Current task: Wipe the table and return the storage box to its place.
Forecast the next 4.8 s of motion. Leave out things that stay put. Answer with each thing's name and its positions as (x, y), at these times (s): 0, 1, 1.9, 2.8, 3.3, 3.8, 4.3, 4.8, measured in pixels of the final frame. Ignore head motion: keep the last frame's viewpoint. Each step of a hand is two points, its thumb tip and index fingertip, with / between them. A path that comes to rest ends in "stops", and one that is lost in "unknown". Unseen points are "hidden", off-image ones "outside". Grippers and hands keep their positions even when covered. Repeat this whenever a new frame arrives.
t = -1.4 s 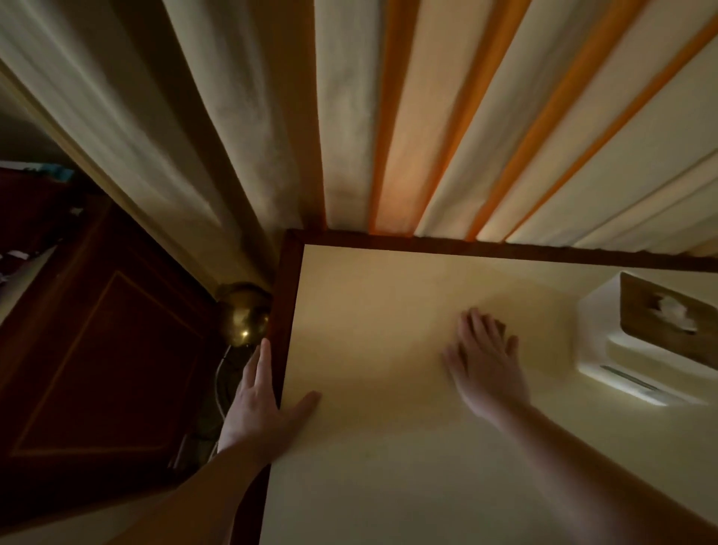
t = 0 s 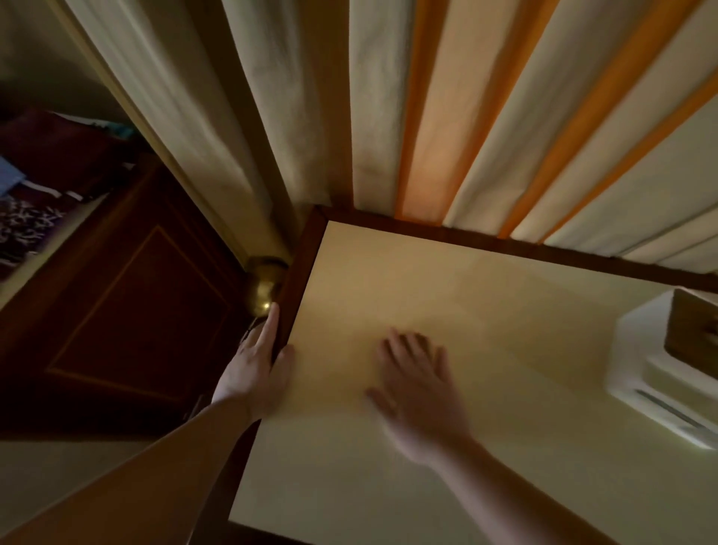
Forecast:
white tissue storage box with wooden lid: (671, 365) (671, 365) (671, 365) (578, 291) (393, 253) (363, 236) (363, 247) (364, 250)
brown patterned wiping cloth: (420, 346) (490, 437) (463, 457) stops
left hand: (289, 341)/(272, 300) (301, 352)/(290, 321) (650, 451)/(616, 344) (602, 348)/(550, 267) (400, 305)/(344, 248) (359, 254)/(312, 232) (348, 204)/(349, 193) (342, 180)/(331, 180)
right hand: (371, 386)/(381, 341) (426, 471)/(449, 414) outside (634, 356)/(654, 293) (428, 292)/(442, 226) (391, 261)/(406, 207) (359, 201)/(366, 202) (358, 182)/(364, 182)

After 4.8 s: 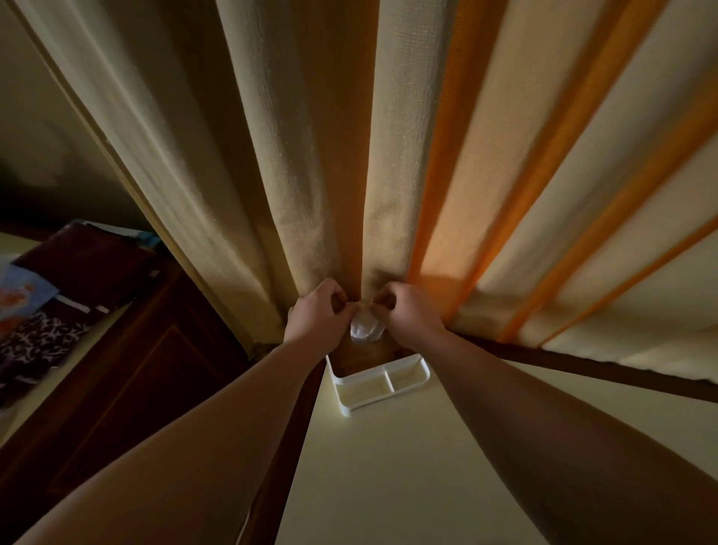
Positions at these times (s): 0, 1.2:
white tissue storage box with wooden lid: (372, 360) (363, 345)
left hand: (354, 302)/(344, 302) (340, 367)/(323, 338)
right hand: (368, 302)/(373, 299) (399, 371)/(409, 348)

